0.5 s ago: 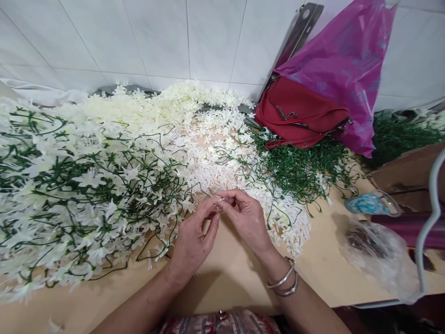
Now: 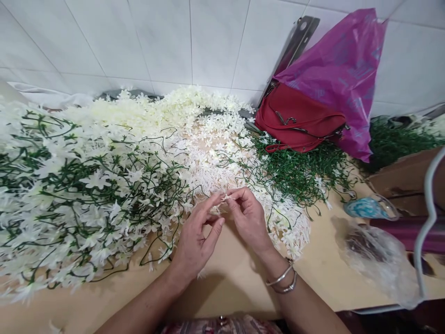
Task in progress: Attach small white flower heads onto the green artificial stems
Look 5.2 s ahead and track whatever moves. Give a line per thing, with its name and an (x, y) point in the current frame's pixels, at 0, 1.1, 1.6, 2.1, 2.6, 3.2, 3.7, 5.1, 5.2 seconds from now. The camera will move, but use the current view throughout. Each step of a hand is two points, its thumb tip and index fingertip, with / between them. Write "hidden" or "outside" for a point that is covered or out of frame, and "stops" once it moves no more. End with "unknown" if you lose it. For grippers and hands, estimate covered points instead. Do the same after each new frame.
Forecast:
small white flower head: (226, 198) (252, 189) (243, 189) (247, 189) (228, 208) (220, 206) (221, 204) stops
green branched stem with white flowers: hidden (208, 215) (202, 222) (203, 220) (203, 227) stops
left hand: (221, 219)/(220, 194) (220, 199)/(223, 202) (217, 197)/(214, 193) (212, 189)/(209, 191) (219, 195)/(213, 200) (218, 194)/(210, 197) (220, 198)/(213, 202) (222, 199)/(222, 202) (222, 200)/(221, 204)
right hand: (227, 198)/(229, 203) (249, 185)/(253, 191) (241, 189)/(243, 187) (244, 190)/(248, 187) (228, 206)/(230, 204) (220, 205)/(223, 206) (222, 203)/(224, 204) (224, 204)/(230, 201) (224, 204)/(229, 202)

